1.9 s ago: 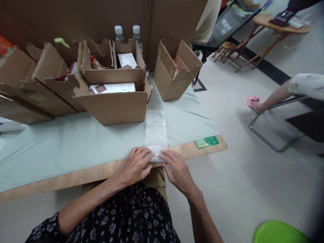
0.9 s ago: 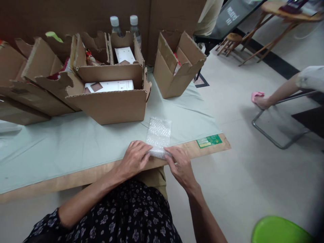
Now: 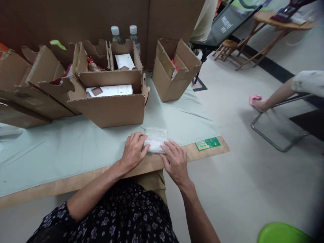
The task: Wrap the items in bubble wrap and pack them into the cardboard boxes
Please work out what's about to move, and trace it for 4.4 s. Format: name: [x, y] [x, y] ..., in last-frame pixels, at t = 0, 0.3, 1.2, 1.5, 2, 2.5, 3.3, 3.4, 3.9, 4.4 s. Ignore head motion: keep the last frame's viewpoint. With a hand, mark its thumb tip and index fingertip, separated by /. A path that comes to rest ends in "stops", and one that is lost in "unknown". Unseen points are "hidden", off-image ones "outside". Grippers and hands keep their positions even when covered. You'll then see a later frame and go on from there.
bubble wrap strip: [155, 142] [156, 145] [148, 160] [151, 141] [137, 80] [133, 87] [122, 80] [122, 80] [122, 80] [100, 108]
cardboard box with white carton: [110, 103] [110, 103] [110, 103] [110, 103] [110, 103] [110, 103] [110, 103] [110, 103] [110, 103] [85, 127]
left hand: [148, 144]/[148, 138] [147, 148]/[150, 144] [144, 160]/[142, 141] [133, 151]/[131, 130] [123, 146]/[127, 140] [123, 149]/[129, 143] [97, 118]/[85, 103] [98, 118]/[86, 103] [96, 115]/[84, 99] [72, 150]/[64, 132]
right hand: [163, 154]/[160, 147] [161, 153]/[161, 144] [157, 166]/[157, 147] [162, 142]/[160, 137] [144, 76]/[146, 76] [139, 88]/[139, 89] unknown

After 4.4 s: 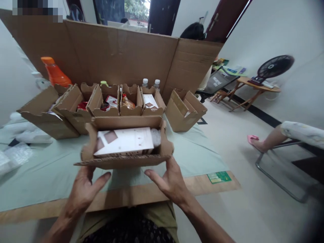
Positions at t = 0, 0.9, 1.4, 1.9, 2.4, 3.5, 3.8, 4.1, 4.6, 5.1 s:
bubble wrap strip: [156, 137] [196, 136] [205, 153] [209, 142] [201, 142] hidden hidden hidden hidden hidden
cardboard box with white carton: [127, 146] [175, 142] [178, 151] [188, 140] [187, 133] [170, 107] stops
cardboard box with white carton: [152, 102] [152, 102] [152, 102] [152, 102] [152, 102] [152, 102] [154, 114] [177, 151] [161, 148] [129, 128]
left hand: [109, 165]/[103, 148] [148, 156]/[145, 133] [151, 157]/[146, 141] [170, 148]/[161, 131] [177, 149]/[169, 135] [169, 146]/[167, 137] [155, 166]/[156, 155] [137, 165]/[130, 148] [137, 157]/[129, 142] [97, 154]/[90, 142]
right hand: [148, 164]/[157, 139] [182, 158]/[193, 145] [203, 175]/[208, 156] [199, 158]/[199, 149] [187, 155]/[192, 151] [155, 120]/[154, 109] [157, 123]/[155, 122] [201, 176]/[195, 166] [173, 175]/[177, 164] [148, 150]/[153, 141]

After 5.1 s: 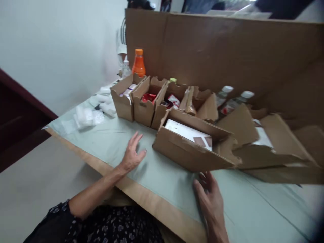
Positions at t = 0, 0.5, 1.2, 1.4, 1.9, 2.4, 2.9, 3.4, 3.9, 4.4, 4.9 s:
bubble wrap strip: hidden [77, 120] [90, 119] [145, 165] [171, 185] [217, 210] outside [172, 185] [172, 185] [171, 186] [173, 203]
left hand: [142, 148]/[140, 134] [78, 115]/[74, 115] [94, 122]/[93, 120] [138, 162]/[141, 157] [171, 193]/[178, 159] [154, 178]/[156, 172] [179, 209]/[175, 203] [157, 169]/[160, 151] [157, 195]/[163, 175] [153, 190]/[159, 179] [155, 178]/[163, 175]
right hand: [196, 177]/[204, 168] [194, 183]/[194, 178] [196, 187]/[196, 181] [169, 197]/[173, 176] [185, 192]/[178, 191] [251, 220]/[247, 215] outside [211, 203]/[218, 194] [179, 202]/[185, 186] [195, 193]/[194, 190] outside/[167, 228]

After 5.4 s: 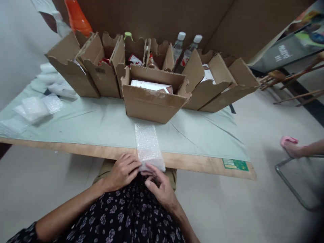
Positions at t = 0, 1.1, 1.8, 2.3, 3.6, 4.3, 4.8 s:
bubble wrap strip: [149, 148] [146, 142] [147, 143] [149, 140] [151, 136] [147, 145] [175, 128]
left hand: [136, 168]/[142, 165] [141, 153]/[143, 151] [138, 161]/[143, 158] [140, 146]/[142, 146] [143, 137]/[143, 133] [147, 149]/[149, 146] [144, 146]/[151, 143]
right hand: [148, 181]/[146, 164] [154, 159]/[153, 151] [152, 166]/[146, 158] [156, 154]/[152, 147] [155, 146]/[151, 140] [155, 151]/[153, 144] [183, 125]/[183, 121]

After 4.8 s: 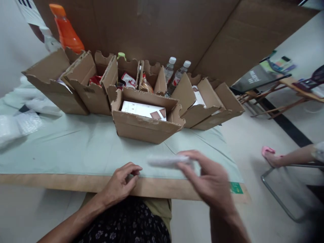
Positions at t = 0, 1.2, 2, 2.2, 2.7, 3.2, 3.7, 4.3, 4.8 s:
cardboard box with white carton: [146, 118] [146, 118] [196, 130] [166, 148] [166, 134] [171, 124] [176, 105] [175, 94] [175, 94]
bubble wrap strip: [169, 161] [169, 116] [231, 128] hidden hidden hidden hidden hidden hidden
cardboard box with snack bag: [152, 78] [152, 78] [152, 78] [152, 78] [152, 78] [152, 78] [152, 78] [152, 78] [162, 128]
left hand: [135, 175]/[142, 172] [120, 135]/[111, 117] [151, 162]/[143, 132] [141, 182]/[132, 156] [152, 184]/[152, 161] [159, 178]/[170, 159] [173, 148]/[177, 130] [150, 184]/[159, 174] [130, 165]/[132, 153]
right hand: [178, 159]/[177, 154] [178, 136]/[182, 124] [214, 153]/[221, 135] [192, 162]/[195, 147] [188, 132]/[192, 119] [188, 126]/[186, 113] [194, 128]/[182, 125] [158, 108]/[158, 93] [174, 155]/[166, 152]

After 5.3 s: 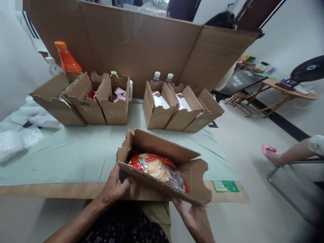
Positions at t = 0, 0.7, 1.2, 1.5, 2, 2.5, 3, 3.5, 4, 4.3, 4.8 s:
cardboard box with snack bag: [161, 170] [152, 132] [165, 134] [169, 138] [170, 129] [163, 128] stops
bubble wrap strip: [20, 142] [20, 142] [20, 142] [20, 142] [20, 142] [20, 142] [20, 142] [26, 137] [64, 144] [122, 162] [128, 171]
left hand: [130, 175]/[130, 161] [130, 151]/[129, 140] [136, 152]/[135, 145] [138, 156]/[138, 153] [136, 159]/[135, 137] [128, 161]/[129, 142] [21, 142]/[8, 138] [21, 139]/[9, 139] [32, 150]/[44, 145] [88, 160]/[99, 155] [122, 176]/[129, 170]
right hand: [176, 197]/[180, 180] [164, 150]/[165, 148] [172, 156]/[173, 158] [174, 162]/[176, 167] [175, 152]/[179, 152] [161, 164]/[162, 162] [124, 167]/[124, 166] [124, 166]/[124, 165] [116, 169]/[120, 157] [121, 166]/[124, 158] [134, 174]/[135, 176]

